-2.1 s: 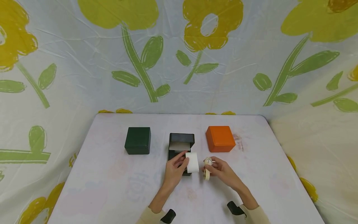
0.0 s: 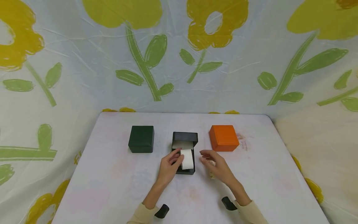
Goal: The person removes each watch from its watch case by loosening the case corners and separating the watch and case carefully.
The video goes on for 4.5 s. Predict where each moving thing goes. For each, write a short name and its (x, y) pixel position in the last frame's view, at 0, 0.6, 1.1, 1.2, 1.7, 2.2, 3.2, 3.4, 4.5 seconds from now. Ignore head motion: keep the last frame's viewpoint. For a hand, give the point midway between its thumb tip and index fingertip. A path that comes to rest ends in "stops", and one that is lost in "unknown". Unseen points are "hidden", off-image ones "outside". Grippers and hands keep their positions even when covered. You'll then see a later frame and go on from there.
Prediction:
right hand: (206, 157) (192, 159) stops

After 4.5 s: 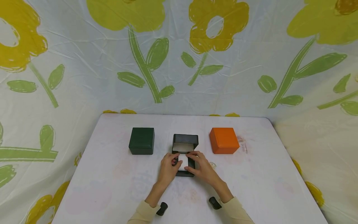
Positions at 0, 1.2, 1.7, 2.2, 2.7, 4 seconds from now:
white watch cushion: (183, 162) (182, 158) (182, 153) (183, 147) (184, 144) (185, 143)
black watch box: (185, 154) (184, 150) (183, 145) (184, 140) (185, 136) (185, 136)
left hand: (187, 158) (183, 161) (182, 155) (183, 150) (184, 146) (179, 145)
right hand: (191, 163) (196, 161) (195, 156) (196, 151) (197, 148) (195, 144)

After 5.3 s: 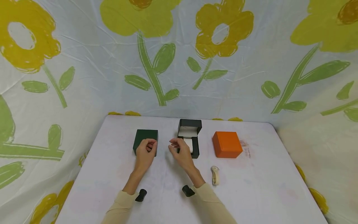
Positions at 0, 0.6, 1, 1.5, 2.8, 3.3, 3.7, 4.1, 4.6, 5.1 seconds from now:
green watch box: (146, 141) (146, 141) (146, 141) (146, 143) (147, 146) (149, 149) (151, 152) (152, 155) (154, 159) (155, 162)
left hand: (162, 143) (149, 140) (143, 139) (142, 141) (143, 146) (144, 150) (146, 153) (147, 156) (150, 160) (151, 163)
right hand: (175, 144) (169, 143) (166, 143) (163, 144) (162, 148) (165, 152) (166, 155) (167, 158) (169, 163) (170, 166)

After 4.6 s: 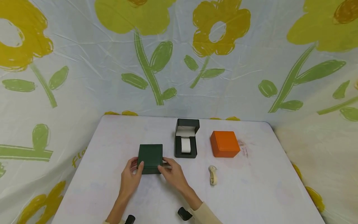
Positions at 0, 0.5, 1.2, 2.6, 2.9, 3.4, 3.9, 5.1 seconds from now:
right hand: (166, 162) (168, 165) (166, 159) (164, 157) (164, 157) (164, 156) (164, 155) (164, 150)

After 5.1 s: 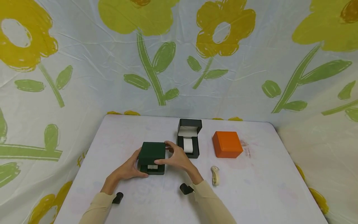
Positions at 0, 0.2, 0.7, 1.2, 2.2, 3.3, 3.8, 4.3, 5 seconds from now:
rose-gold watch on white cushion: (153, 167) (153, 167) (153, 167) (153, 167) (153, 167) (153, 159) stops
right hand: (167, 151) (167, 149) (167, 144) (167, 141) (170, 140) (162, 160) stops

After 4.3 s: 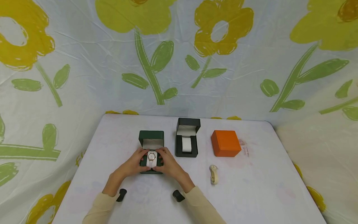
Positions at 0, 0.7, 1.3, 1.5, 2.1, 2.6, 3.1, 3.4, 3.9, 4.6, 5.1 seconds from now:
rose-gold watch on white cushion: (152, 158) (152, 159) (152, 159) (152, 159) (151, 158) (154, 158) (159, 161) (161, 161) (166, 164) stops
left hand: (156, 160) (157, 160) (157, 160) (156, 160) (156, 158) (156, 155) (161, 156) (163, 157) (168, 159) stops
right hand: (160, 160) (160, 159) (160, 159) (160, 159) (159, 159) (163, 158) (167, 161) (169, 162) (168, 165) stops

